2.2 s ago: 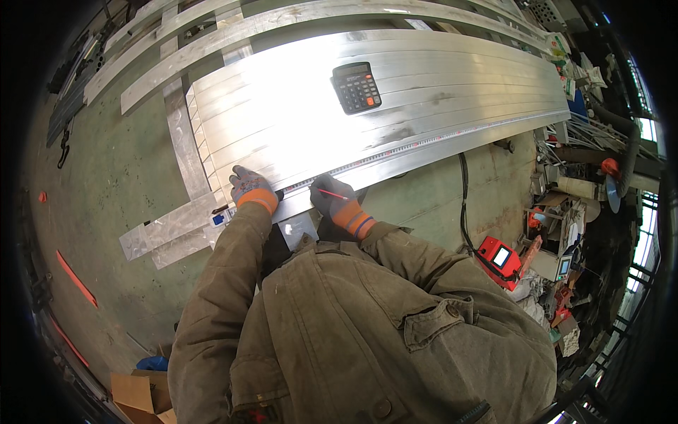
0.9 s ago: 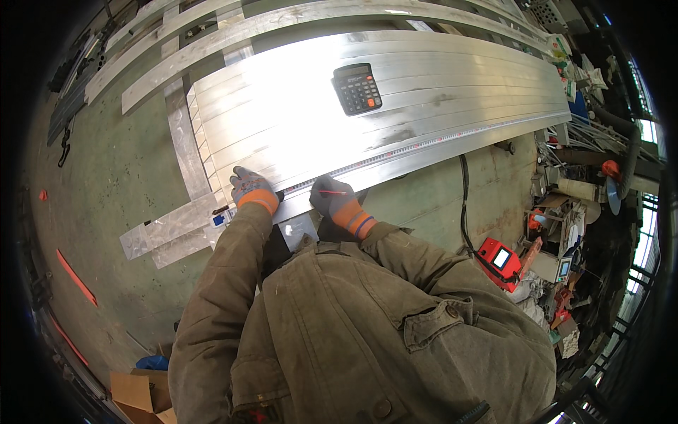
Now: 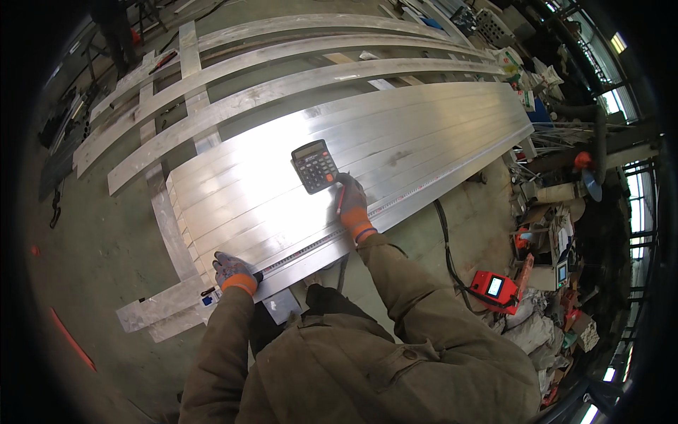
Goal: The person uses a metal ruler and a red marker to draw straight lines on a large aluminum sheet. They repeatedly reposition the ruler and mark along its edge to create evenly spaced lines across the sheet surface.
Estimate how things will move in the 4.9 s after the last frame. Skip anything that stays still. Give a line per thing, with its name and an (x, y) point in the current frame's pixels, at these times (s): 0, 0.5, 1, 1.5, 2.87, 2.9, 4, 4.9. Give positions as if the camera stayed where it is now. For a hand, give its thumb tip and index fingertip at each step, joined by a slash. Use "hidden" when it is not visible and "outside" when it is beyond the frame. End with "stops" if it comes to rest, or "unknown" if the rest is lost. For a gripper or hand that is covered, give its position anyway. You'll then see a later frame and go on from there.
red marking pencil: (340, 200) (303, 288) (296, 285) (300, 282) (299, 279) (298, 280) (288, 281) (289, 280)
left hand: (260, 277)/(227, 259) (253, 281)/(224, 256) (243, 283)/(223, 256) (245, 284)/(225, 258) (242, 280)/(227, 258) stops
right hand: (340, 188)/(339, 177) (289, 280)/(282, 271) (280, 281)/(279, 275) (279, 278)/(280, 275) (281, 276)/(282, 270) (280, 276)/(280, 271) (268, 279)/(269, 273) (269, 279)/(271, 273)

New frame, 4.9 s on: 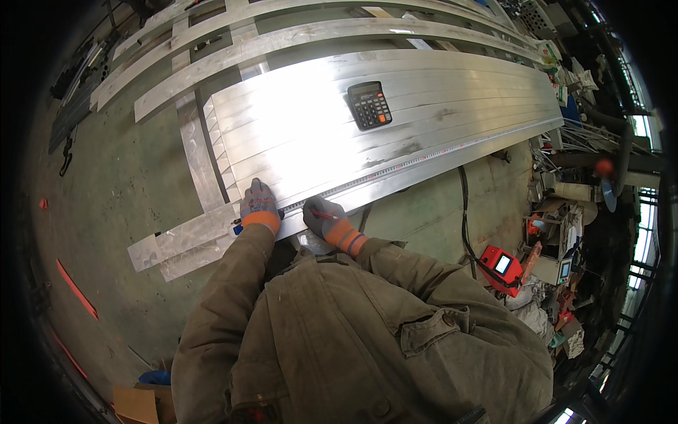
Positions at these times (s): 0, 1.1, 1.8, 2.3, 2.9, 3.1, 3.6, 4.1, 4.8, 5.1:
red marking pencil: (325, 215) (324, 213) (337, 209) (394, 138) (347, 215) (318, 236) (313, 237) (307, 236) (313, 228) (307, 228)
left hand: (276, 210)/(262, 189) (274, 211)/(262, 188) (268, 204)/(260, 187) (276, 215)/(257, 191) (282, 252)/(268, 220) (277, 249)/(267, 217) (270, 240)/(271, 216) (271, 245)/(265, 219) stops
right hand: (305, 212)/(308, 206) (304, 211)/(306, 206) (316, 201)/(319, 201) (392, 129)/(393, 116) (332, 205)/(326, 189) (304, 224)/(298, 213) (298, 228)/(299, 219) (293, 230)/(292, 222) (295, 227)/(296, 222) (288, 224)/(290, 221)

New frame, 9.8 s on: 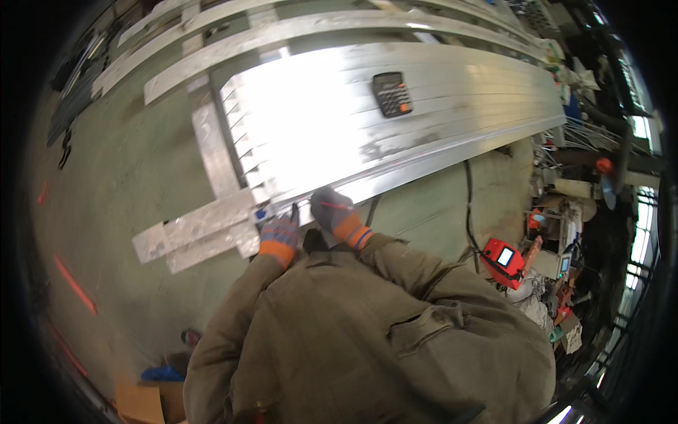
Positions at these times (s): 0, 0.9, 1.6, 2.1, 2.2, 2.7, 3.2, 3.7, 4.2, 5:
red marking pencil: (336, 206) (403, 136) (325, 222) stops
right hand: (315, 200)/(316, 196) (403, 126)/(407, 119) (323, 225)/(315, 207) (326, 219)/(317, 206) stops

